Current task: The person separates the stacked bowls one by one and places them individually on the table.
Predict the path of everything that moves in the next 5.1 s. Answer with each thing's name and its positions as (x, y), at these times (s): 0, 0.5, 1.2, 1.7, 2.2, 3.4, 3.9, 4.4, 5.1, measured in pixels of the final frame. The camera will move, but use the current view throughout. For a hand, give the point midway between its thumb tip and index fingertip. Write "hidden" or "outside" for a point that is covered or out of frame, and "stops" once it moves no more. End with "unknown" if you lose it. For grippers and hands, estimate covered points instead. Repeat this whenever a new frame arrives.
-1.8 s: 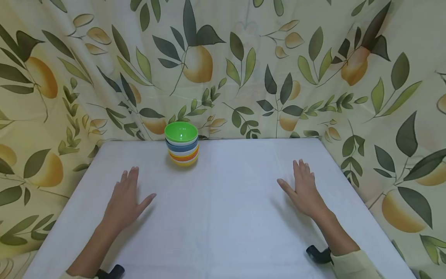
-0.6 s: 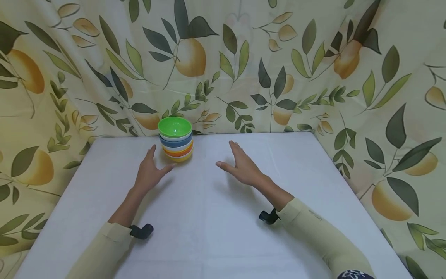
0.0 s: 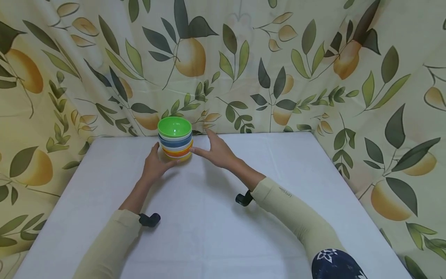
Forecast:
green bowl: (174, 128) (174, 128) (174, 128) (174, 127) (175, 125) (206, 122) (210, 139) (209, 144) (210, 147)
right hand: (207, 137) (186, 130) (185, 129) (184, 128) (185, 126) (214, 123) (220, 140) (220, 145) (221, 148)

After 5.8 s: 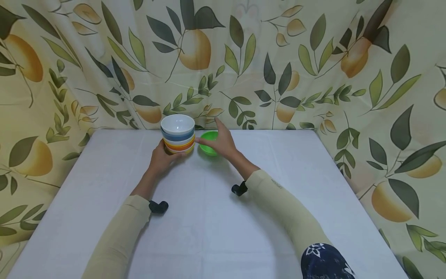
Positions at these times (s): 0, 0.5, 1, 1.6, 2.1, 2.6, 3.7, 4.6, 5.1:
white bowl: (178, 125) (178, 125) (178, 125) (177, 125) (177, 124) (176, 123) (184, 114) (218, 121) (232, 127)
right hand: (214, 128) (202, 122) (190, 126) (188, 126) (188, 125) (187, 124) (196, 115) (229, 121) (242, 127)

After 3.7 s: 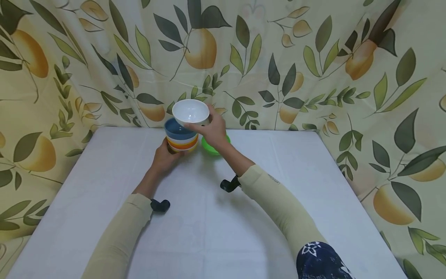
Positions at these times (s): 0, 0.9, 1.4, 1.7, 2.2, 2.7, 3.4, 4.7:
white bowl: (190, 113) (223, 121) (237, 126) (242, 130) (245, 136) (246, 140) stops
right hand: (201, 114) (233, 121) (245, 126) (250, 130) (253, 137) (254, 141) (255, 144) (257, 145)

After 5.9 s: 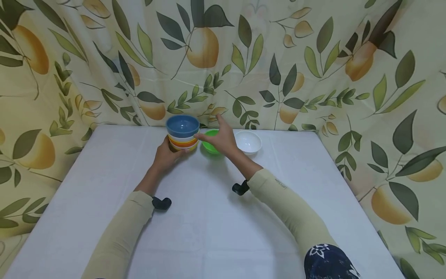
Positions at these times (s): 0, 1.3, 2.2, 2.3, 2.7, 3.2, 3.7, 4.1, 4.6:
blue bowl: (183, 126) (183, 125) (184, 124) (185, 122) (188, 118) (204, 118) (220, 119) (230, 122) (245, 124)
right hand: (215, 124) (196, 126) (197, 124) (196, 122) (202, 119) (216, 119) (233, 120) (241, 124) (257, 125)

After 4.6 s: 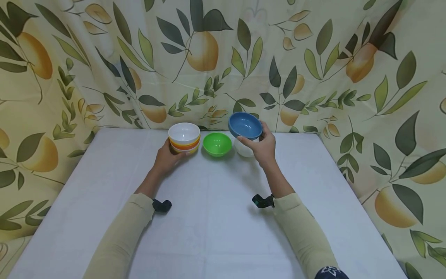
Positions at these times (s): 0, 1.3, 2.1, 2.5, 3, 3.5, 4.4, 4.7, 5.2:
blue bowl: (245, 126) (277, 132) (282, 140) (281, 144) (281, 147) stops
right hand: (257, 127) (287, 133) (293, 141) (292, 145) (292, 149) (289, 151) stops

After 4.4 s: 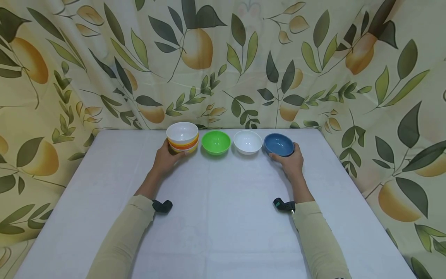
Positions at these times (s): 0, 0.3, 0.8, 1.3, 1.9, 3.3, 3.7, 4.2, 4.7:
right hand: (290, 148) (289, 148) (290, 148) (293, 133) (230, 115) (191, 131) (190, 131) stops

